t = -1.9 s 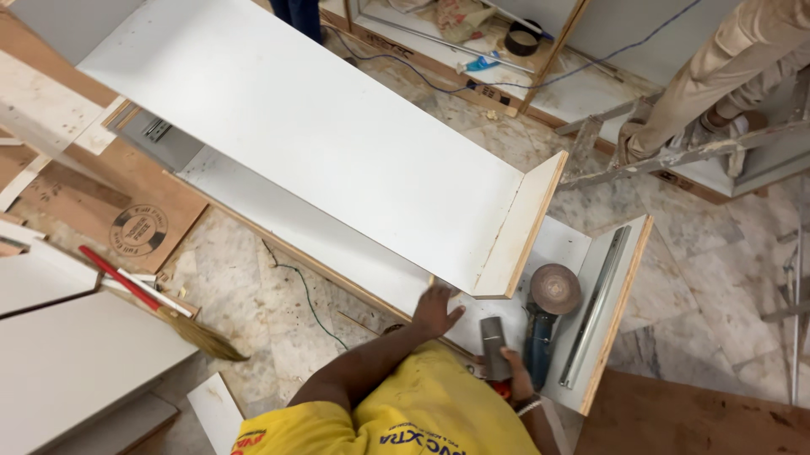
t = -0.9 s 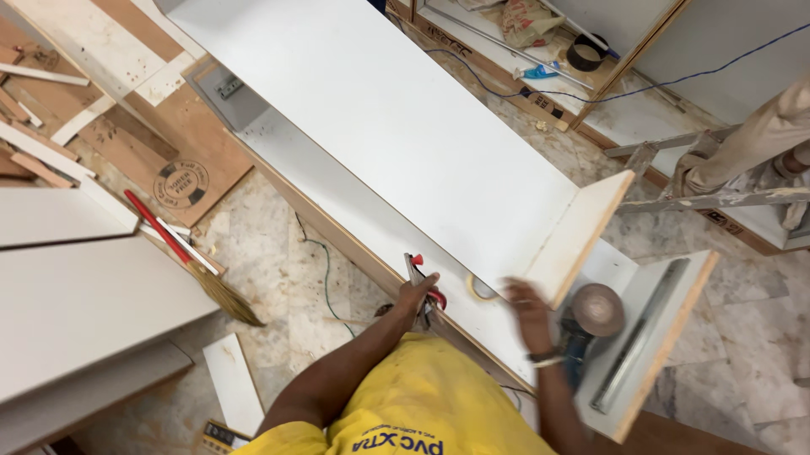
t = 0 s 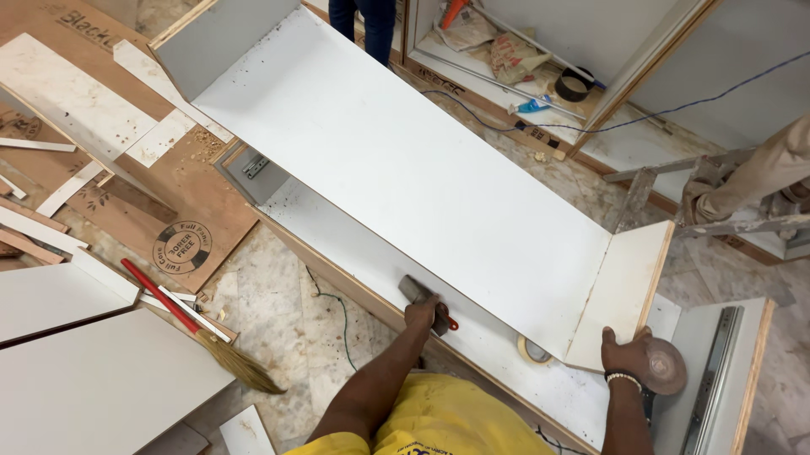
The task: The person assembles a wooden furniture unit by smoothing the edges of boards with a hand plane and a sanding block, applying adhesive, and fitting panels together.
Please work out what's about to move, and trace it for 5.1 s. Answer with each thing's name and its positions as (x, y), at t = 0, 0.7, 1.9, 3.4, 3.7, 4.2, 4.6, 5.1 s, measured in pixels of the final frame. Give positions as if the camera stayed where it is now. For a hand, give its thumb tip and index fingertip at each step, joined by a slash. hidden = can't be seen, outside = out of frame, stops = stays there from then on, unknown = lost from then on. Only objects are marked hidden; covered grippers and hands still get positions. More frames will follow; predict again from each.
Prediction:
metal hand plane with red handles: (427, 305) (445, 313) (483, 330) (449, 320) (444, 324) stops
long white laminated plywood panel with end pieces: (411, 190) (412, 187) (464, 212) (466, 226) (397, 207) (389, 171) (384, 192) (375, 226)
left hand: (437, 295)/(437, 307) (456, 310)/(437, 323) (628, 376)/(599, 349) (451, 316)/(445, 314) (379, 260)/(380, 261) (343, 207)/(350, 217) (342, 226)/(345, 232) (329, 239)/(328, 261)
right hand: (604, 327)/(653, 324) (605, 330)/(655, 324) (620, 363)/(609, 356) (630, 332)/(637, 324) (615, 353)/(622, 366) (622, 350)/(637, 362) (657, 367)/(676, 373) (736, 417)/(748, 393)

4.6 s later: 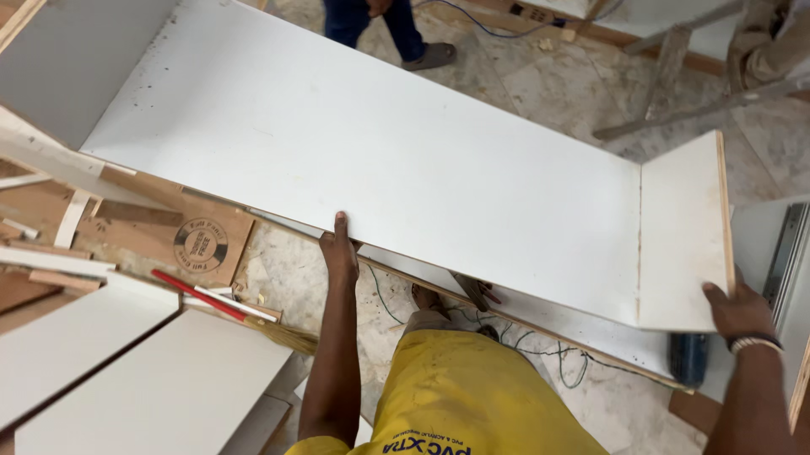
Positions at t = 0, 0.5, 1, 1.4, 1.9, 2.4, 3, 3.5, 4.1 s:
metal hand plane with red handles: (475, 291) (475, 291) (475, 291) (475, 291) (475, 291) (475, 291) (475, 291) (470, 282) (481, 307)
long white laminated plywood panel with end pieces: (373, 164) (373, 221) (432, 256) (463, 233) (533, 222) (544, 236) (568, 214) (570, 224) (559, 220)
left hand: (340, 216)/(345, 217) (327, 253)/(334, 274) (347, 238)/(345, 238) (358, 214)/(336, 203) (477, 232)/(445, 190) (469, 210)/(434, 177) (454, 150)/(440, 108) (466, 153)/(449, 106) (474, 155)/(468, 107)
right hand: (703, 284)/(724, 283) (794, 323)/(808, 296) outside (622, 338)/(634, 314) (661, 300)/(674, 279) (655, 303)/(680, 287) (675, 273)/(726, 261) (469, 305)/(494, 273) (481, 325)/(483, 308)

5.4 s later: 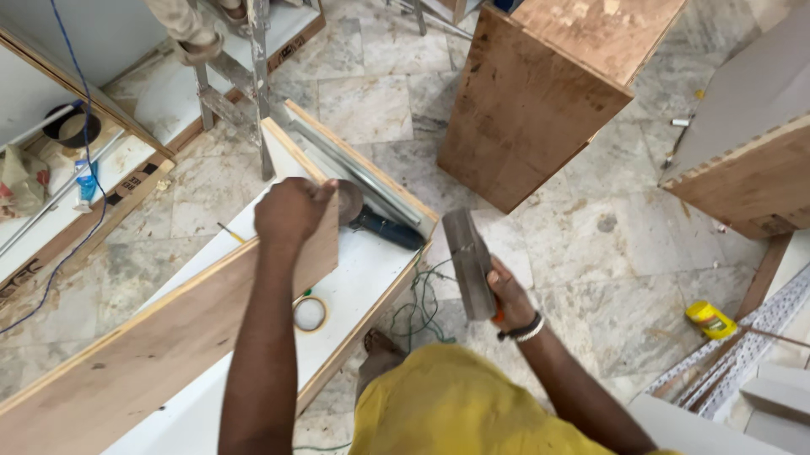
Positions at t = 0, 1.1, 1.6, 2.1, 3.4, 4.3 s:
metal hand plane with red handles: (471, 265) (390, 194) (342, 193) (277, 127) (277, 117) (266, 111)
long white laminated plywood panel with end pieces: (146, 354) (143, 344) (111, 377) (108, 373) (116, 360) (182, 316)
left hand: (337, 183)/(315, 206) (337, 205)/(331, 178) (318, 228)/(299, 227) (313, 221)/(301, 222) (312, 216)/(301, 216) (310, 214)/(289, 210)
right hand: (494, 273)/(471, 253) (406, 188)/(395, 186) (351, 204)/(351, 188) (263, 125)/(269, 115) (267, 120)/(272, 110) (263, 119)/(263, 106)

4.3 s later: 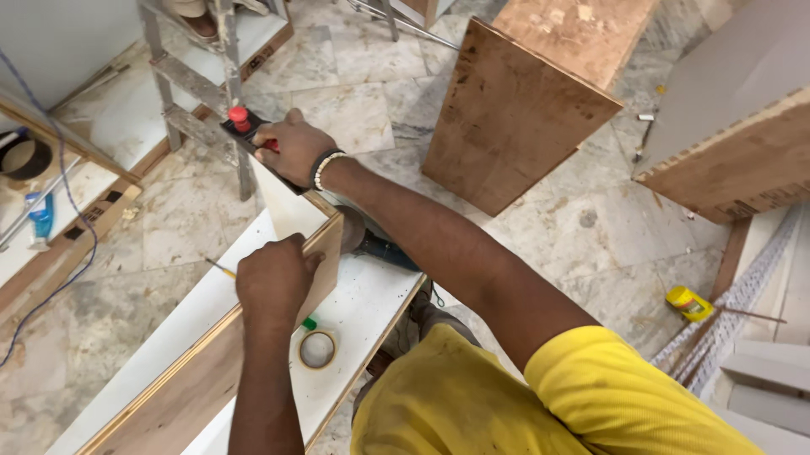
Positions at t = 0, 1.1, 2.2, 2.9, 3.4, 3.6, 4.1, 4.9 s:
metal hand plane with red handles: (263, 145) (285, 151) (318, 171) (281, 150) (303, 162) (282, 147) (346, 206) (292, 158)
long white laminated plywood panel with end pieces: (196, 385) (177, 414) (139, 450) (137, 454) (142, 447) (143, 454) (132, 450) (137, 445)
left hand: (323, 256)/(299, 253) (347, 252)/(328, 247) (336, 244)/(339, 247) (336, 240)/(340, 242) (340, 242)/(345, 243) (334, 243)/(339, 244) (339, 240)/(345, 244) (330, 236)/(333, 238)
right hand: (262, 156)/(259, 141) (282, 165)/(282, 149) (319, 175)/(322, 164) (276, 151)/(273, 142) (303, 169)/(305, 154) (266, 142)/(276, 134) (350, 218)/(347, 207) (293, 164)/(303, 160)

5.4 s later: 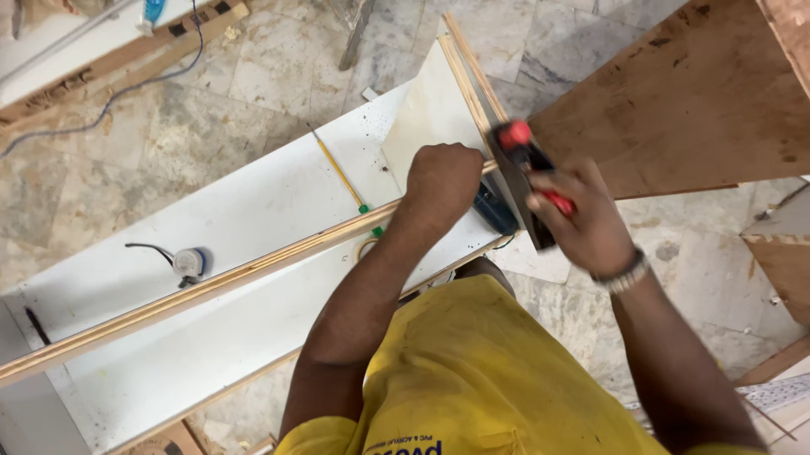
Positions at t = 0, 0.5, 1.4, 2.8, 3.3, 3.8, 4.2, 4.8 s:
metal hand plane with red handles: (528, 183) (452, 49) (504, 140) outside (747, 263) (693, 291) (579, 277) (449, 250)
long white laminated plywood panel with end pieces: (234, 278) (250, 271) (234, 280) (390, 241) (418, 215) (440, 193) (334, 277) (303, 268)
left hand: (467, 170)/(468, 176) (464, 178)/(462, 177) (467, 175)/(461, 172) (479, 171)/(457, 143) unknown
right hand: (528, 204)/(531, 180) (440, 33)/(450, 28) (508, 161)/(510, 139) outside/(801, 317) (779, 292)/(728, 250) (717, 313)/(662, 272) (609, 290)/(559, 255) (439, 251)/(453, 253)

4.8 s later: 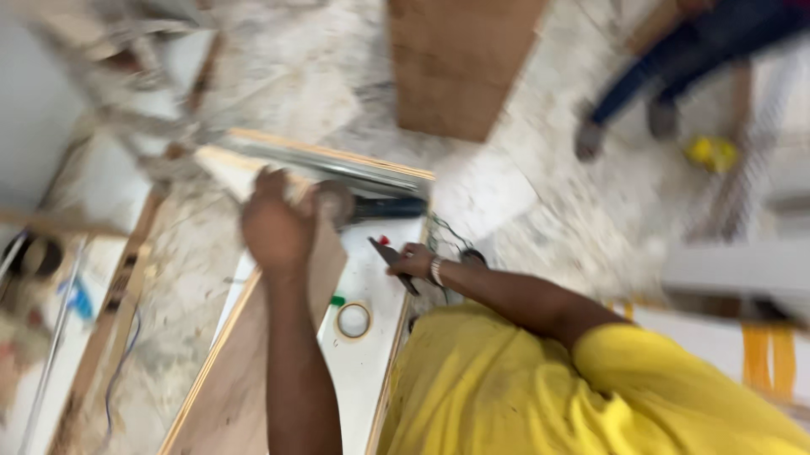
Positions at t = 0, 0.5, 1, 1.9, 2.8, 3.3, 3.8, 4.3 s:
metal hand plane with red handles: (394, 264) (394, 257) (387, 241) (390, 234) (427, 230) hidden hidden hidden
long white laminated plywood panel with end pieces: (234, 385) (304, 289) (315, 270) (318, 262) (313, 270) (314, 256) (311, 279) (301, 309)
left hand: (313, 191)/(283, 173) (306, 198)/(286, 185) (305, 198)/(285, 178) (303, 200)/(276, 173) (298, 206)/(274, 184) (295, 198)/(271, 188) (308, 190)/(280, 180) (313, 190)/(281, 176)
right hand: (388, 272)/(402, 263) (384, 254)/(395, 268) (386, 260)/(392, 239) (396, 254)/(396, 235) (374, 234)/(370, 219) (305, 210)/(296, 193) (316, 206)/(312, 199) (344, 233)/(334, 214)

